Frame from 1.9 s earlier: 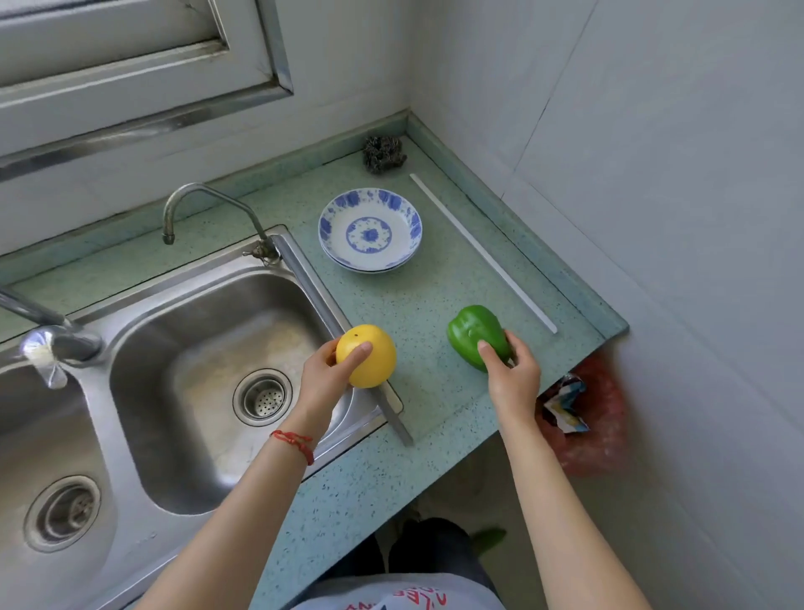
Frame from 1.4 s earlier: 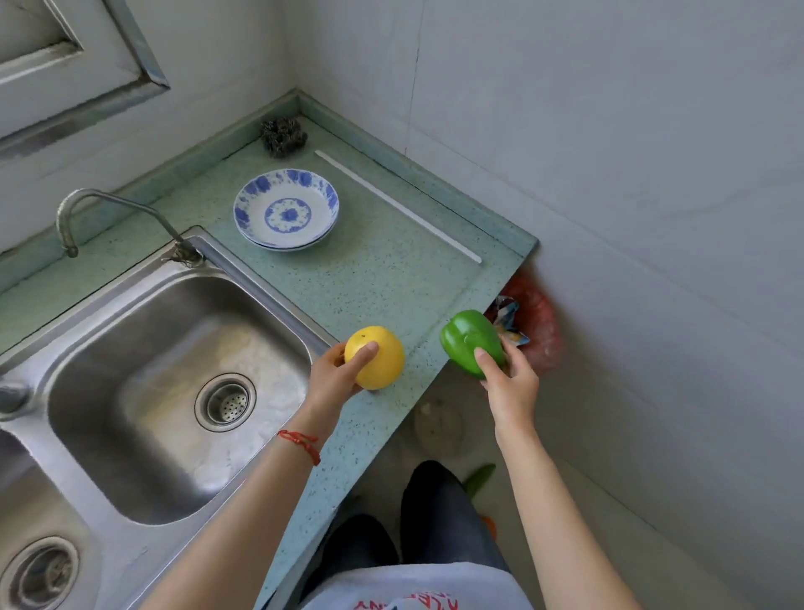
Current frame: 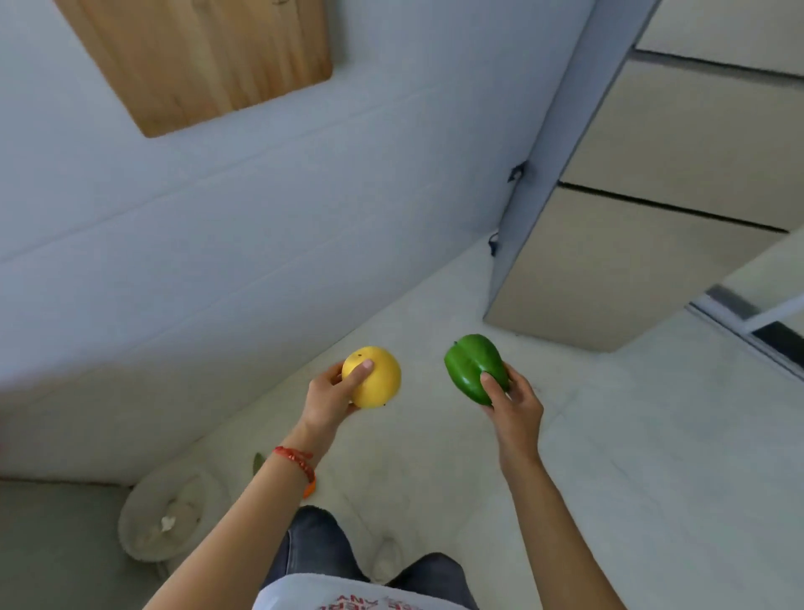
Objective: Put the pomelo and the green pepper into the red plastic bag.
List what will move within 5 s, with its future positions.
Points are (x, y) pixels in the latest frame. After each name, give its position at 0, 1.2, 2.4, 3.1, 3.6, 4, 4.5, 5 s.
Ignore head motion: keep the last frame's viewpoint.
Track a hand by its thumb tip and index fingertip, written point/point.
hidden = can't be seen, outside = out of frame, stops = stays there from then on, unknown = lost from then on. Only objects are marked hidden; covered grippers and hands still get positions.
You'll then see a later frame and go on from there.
yellow pomelo: (372, 377) (751, 424) outside outside outside outside outside outside
green bell pepper: (477, 369) outside outside outside outside outside outside outside
left hand: (368, 362)/(361, 361) (789, 411)/(765, 408) outside outside outside outside outside outside
right hand: (480, 376)/(493, 362) outside outside outside outside outside outside outside

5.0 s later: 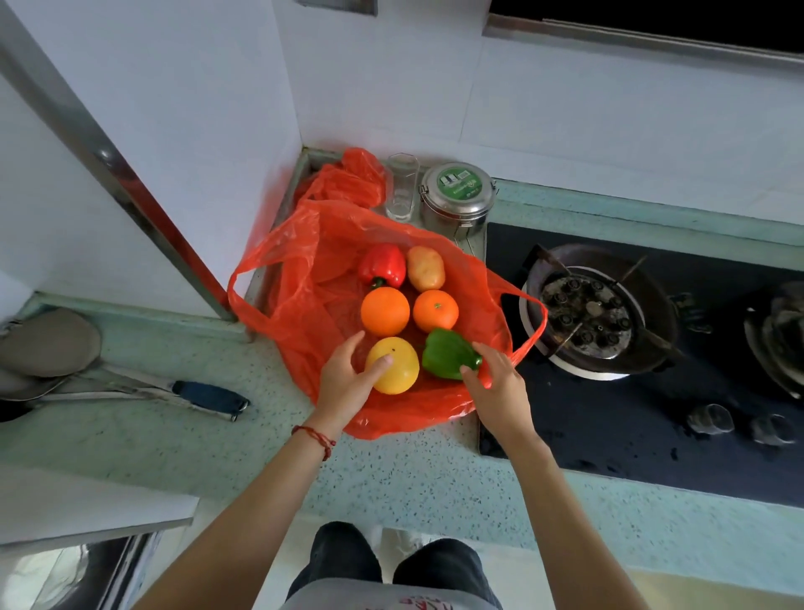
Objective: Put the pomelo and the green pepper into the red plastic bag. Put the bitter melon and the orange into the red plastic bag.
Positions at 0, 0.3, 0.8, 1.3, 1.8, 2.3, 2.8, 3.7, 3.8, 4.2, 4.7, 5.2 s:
left hand: (391, 355)/(365, 330) (407, 393)/(388, 349) (499, 472)/(506, 421) outside outside outside outside unknown
right hand: (464, 365)/(473, 340) (472, 398)/(488, 370) (592, 531)/(628, 513) outside outside outside unknown

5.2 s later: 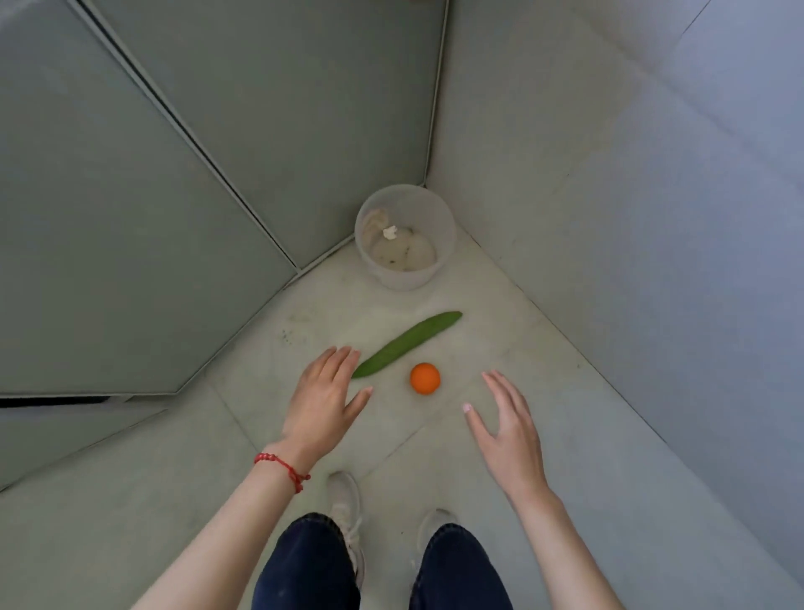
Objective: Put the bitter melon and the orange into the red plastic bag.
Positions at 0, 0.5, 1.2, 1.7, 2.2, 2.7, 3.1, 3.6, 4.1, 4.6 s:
long green bitter melon: (407, 342) (407, 342) (412, 338) (402, 346) (398, 369) (367, 373) (247, 313) outside hidden hidden
orange: (425, 379) (425, 379) (423, 377) (425, 380) (448, 405) (453, 408) (428, 397) (227, 345) outside hidden
left hand: (369, 385)/(354, 348) (376, 365)/(373, 339) (392, 362)/(385, 343) (390, 365)/(390, 356) (382, 398)/(381, 386) (342, 427)/(342, 408) (200, 413)/(206, 396) outside unknown
right hand: (465, 404)/(481, 370) (428, 373)/(437, 346) (413, 389)/(426, 359) (417, 388)/(433, 363) (439, 410)/(460, 387) (439, 420)/(468, 384) (408, 418)/(460, 348) (158, 388)/(257, 266) outside unknown

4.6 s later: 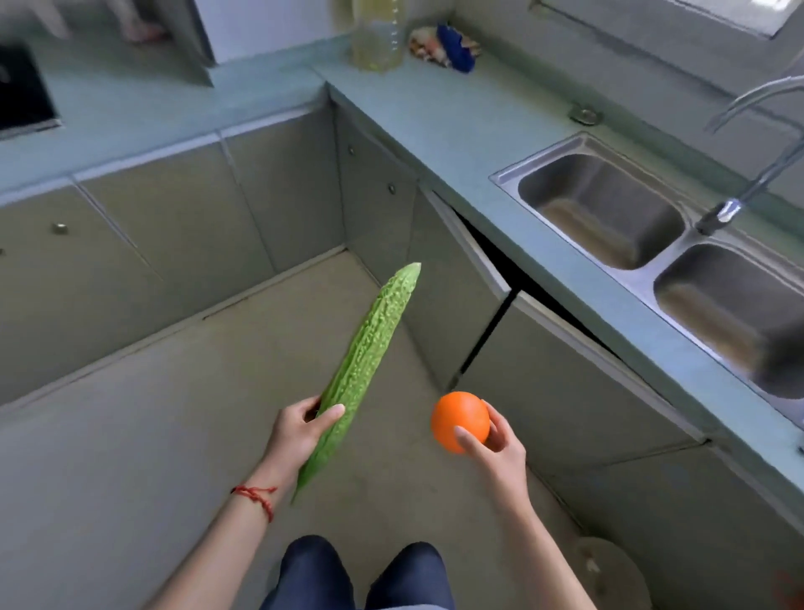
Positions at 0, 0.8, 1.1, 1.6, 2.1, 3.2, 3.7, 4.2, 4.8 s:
long green bitter melon: (361, 366) outside outside outside outside outside outside outside outside
orange: (460, 421) (39, 448) outside outside outside outside outside outside outside
left hand: (341, 408)/(344, 399) outside outside outside outside outside outside outside outside
right hand: (450, 432)/(475, 399) (36, 460)/(51, 415) outside outside outside outside outside outside outside

